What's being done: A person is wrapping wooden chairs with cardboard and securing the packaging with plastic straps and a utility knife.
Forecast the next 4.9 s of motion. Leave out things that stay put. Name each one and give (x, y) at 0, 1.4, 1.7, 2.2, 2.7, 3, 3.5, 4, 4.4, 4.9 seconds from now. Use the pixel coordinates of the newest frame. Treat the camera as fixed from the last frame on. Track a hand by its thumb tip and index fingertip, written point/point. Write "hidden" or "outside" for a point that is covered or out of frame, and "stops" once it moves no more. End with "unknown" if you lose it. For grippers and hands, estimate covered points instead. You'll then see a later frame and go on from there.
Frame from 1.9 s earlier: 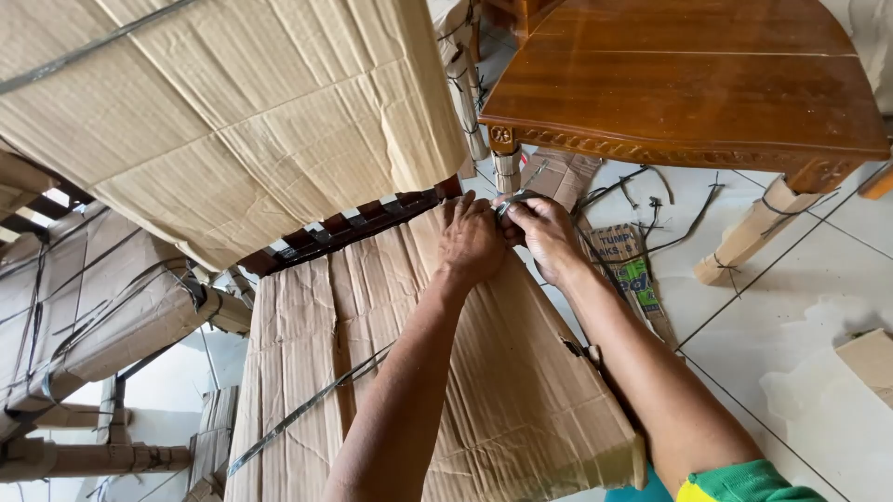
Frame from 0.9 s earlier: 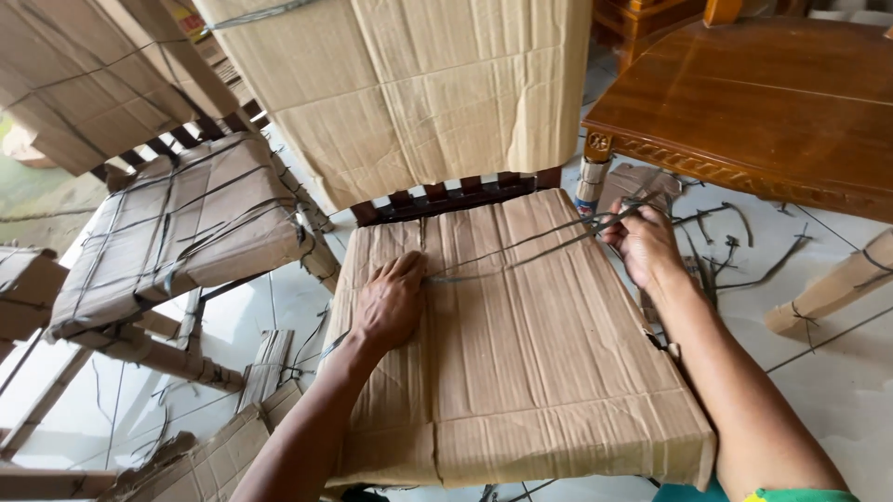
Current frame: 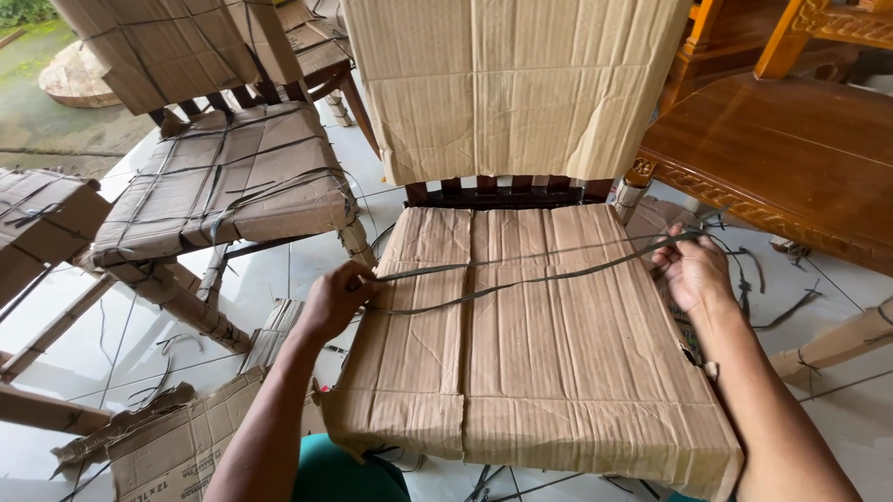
dark gray plastic strap: (523, 276) (573, 257) (564, 257) (563, 270) (532, 278) (582, 286) (573, 252) (577, 253) (622, 250) (635, 249)
left hand: (378, 287)/(373, 282) (490, 303)/(460, 283) (466, 302)/(438, 285) (462, 294)/(443, 282) (570, 327)/(564, 316) (685, 352)/(683, 333) (561, 264)/(564, 231) (575, 263)/(577, 266) (619, 257)/(622, 257) (629, 259)/(636, 260)
right hand: (679, 236)/(678, 229) (694, 237)/(689, 233) (692, 237)/(689, 232) (692, 236)/(690, 230) (692, 235)/(683, 233) (685, 234)/(674, 236) (684, 235)/(677, 238) (673, 239)/(666, 242) (662, 238)/(655, 242) (660, 237)/(655, 243)

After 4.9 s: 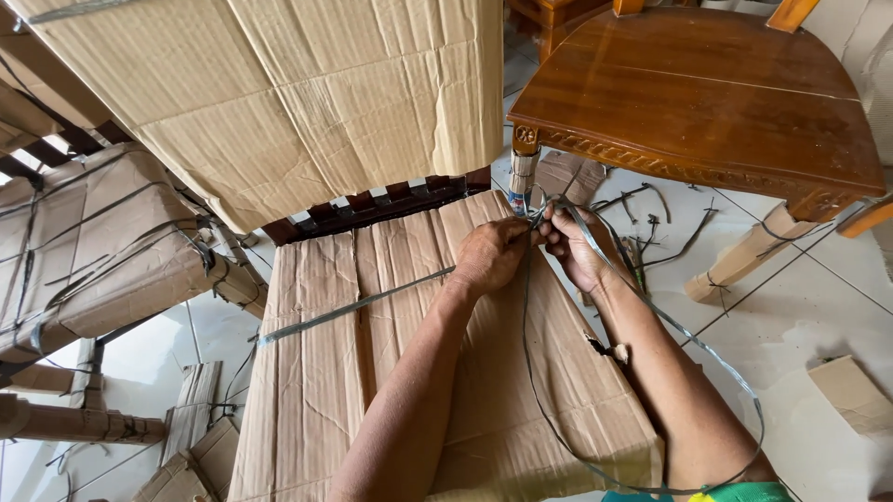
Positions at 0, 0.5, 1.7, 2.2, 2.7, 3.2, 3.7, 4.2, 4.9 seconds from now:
dark gray plastic strap: (530, 227) (528, 218) (532, 218) (445, 271) (446, 270) (434, 268) (426, 271) (416, 252) (418, 245)
left hand: (527, 240)/(534, 238) (522, 235)/(528, 235) (523, 225)/(533, 232) (525, 221)/(525, 243) (514, 212)/(521, 236) (498, 192)/(507, 191) (502, 203)/(510, 192) (331, 295)/(288, 261) (307, 272)/(307, 297)
right hand: (552, 208)/(548, 216) (532, 222)/(540, 241) (571, 213)/(564, 208) (541, 206)/(535, 186) (523, 229)/(515, 221) (501, 225)/(493, 230) (492, 227)/(482, 239) (515, 181)/(504, 206) (536, 172)/(520, 192)

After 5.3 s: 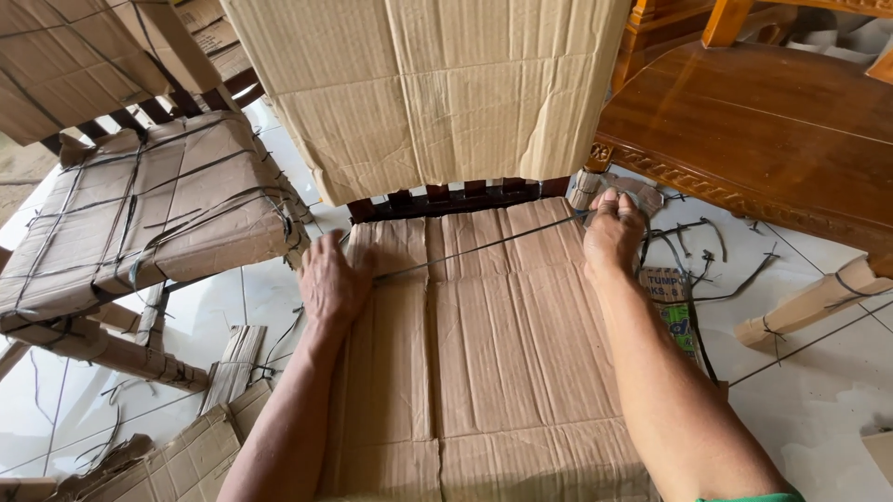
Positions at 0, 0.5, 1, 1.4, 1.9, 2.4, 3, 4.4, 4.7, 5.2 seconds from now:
dark gray plastic strap: (488, 245) (524, 235) (523, 187) (520, 190) (461, 248) (470, 237) (468, 242) (467, 244) (467, 237) (473, 230)
left hand: (369, 251)/(342, 232) (510, 244)/(514, 243) (512, 197)/(516, 199) (508, 202)/(511, 204) (533, 233)/(535, 229) (368, 258)/(366, 247) (335, 276)/(335, 258) (329, 272)/(339, 266) (320, 262)/(335, 261) (349, 259)/(341, 247)
right hand: (615, 190)/(595, 209) (606, 192)/(585, 209) (585, 205)/(567, 222) (574, 201)/(556, 202) (594, 193)/(573, 208) (598, 190)/(581, 212) (580, 199)/(562, 222) (586, 197)/(569, 218) (588, 197)/(572, 218) (605, 194)/(584, 214)

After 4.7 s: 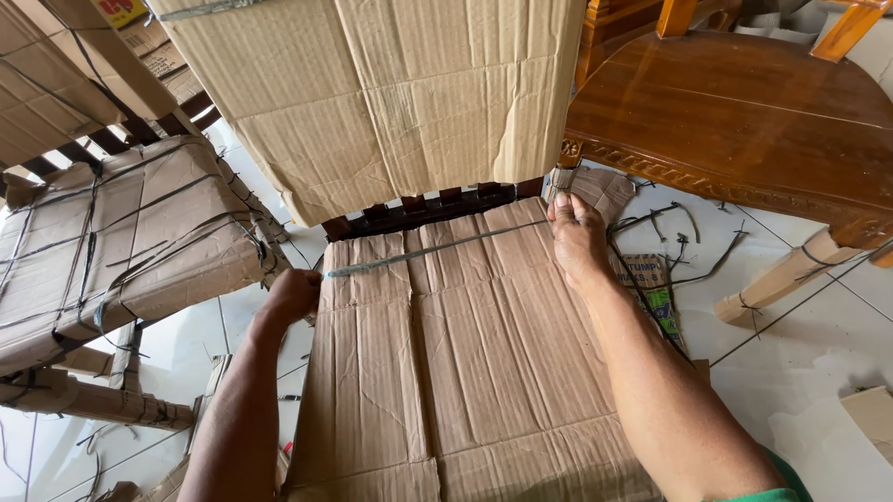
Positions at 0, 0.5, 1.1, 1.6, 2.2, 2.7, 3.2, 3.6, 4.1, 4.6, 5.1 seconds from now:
dark gray plastic strap: (446, 247) (452, 241) (436, 268) (455, 270) (461, 269) (463, 272) (448, 255) (440, 258) (440, 257) (434, 263) (424, 254)
left hand: (298, 285)/(314, 283) (328, 282)/(319, 269) (512, 247)/(512, 251) (533, 235)/(533, 241) (535, 236)/(540, 253) (536, 227)/(543, 241) (515, 229)/(515, 244) (507, 243)/(507, 246) (511, 234)/(509, 245) (504, 231)/(498, 246) (491, 237)/(493, 226)
right hand: (563, 199)/(549, 221) (580, 195)/(561, 216) (567, 200)/(549, 220) (523, 209)/(527, 229) (517, 208)/(505, 205) (563, 252)/(554, 246) (570, 229)/(566, 222) (577, 248)/(570, 241) (528, 243)/(527, 237) (517, 241)/(513, 230) (511, 232)/(512, 235)

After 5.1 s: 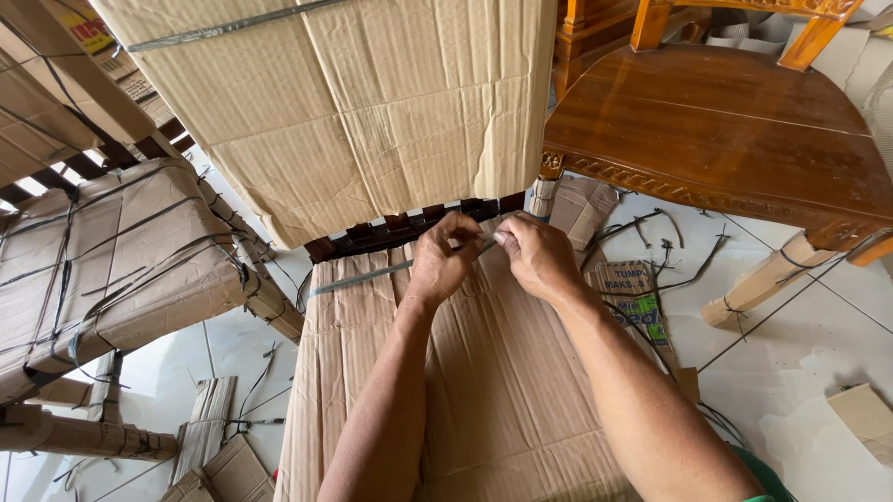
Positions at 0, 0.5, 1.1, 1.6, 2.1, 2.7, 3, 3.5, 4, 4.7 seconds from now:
dark gray plastic strap: (412, 264) (415, 262) (443, 260) (454, 261) (457, 264) (471, 260) (470, 265) (463, 266) stops
left hand: (479, 245)/(480, 233) (498, 240)/(493, 235) (509, 238)/(506, 245) (516, 239)/(521, 248) (516, 241)/(520, 244) (539, 214)/(548, 223) (538, 223)/(541, 230) (528, 236)/(536, 234) (540, 239)/(541, 236) (538, 236)/(538, 238)
right hand: (498, 239)/(500, 242) (505, 234)/(506, 238) (545, 234)/(553, 239) (559, 220)/(549, 233) (559, 213)/(550, 225) (566, 225)/(555, 230) (572, 230)/(562, 231) (572, 206)/(562, 216) (575, 192)/(568, 204) (557, 242)/(551, 229)

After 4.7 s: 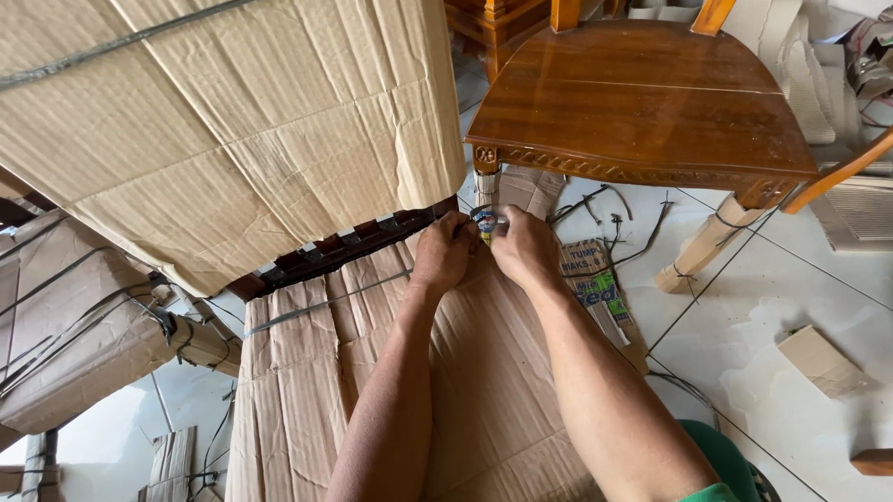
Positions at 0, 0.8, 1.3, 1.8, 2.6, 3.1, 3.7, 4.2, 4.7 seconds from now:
left hand: (475, 231)/(477, 233) (468, 226)/(468, 222) (471, 230)/(468, 222) (463, 238)/(470, 229) (458, 230)/(457, 222) (468, 234)/(469, 229) (468, 234)/(468, 226) (462, 234)/(461, 228) (458, 230)/(457, 217)
right hand: (495, 234)/(490, 221) (479, 233)/(477, 229) (473, 240)/(476, 234) (489, 219)/(478, 203) (472, 218)/(464, 227) (476, 221)/(475, 222) (476, 216)/(474, 218) (467, 229)/(470, 224) (468, 235)/(464, 228)

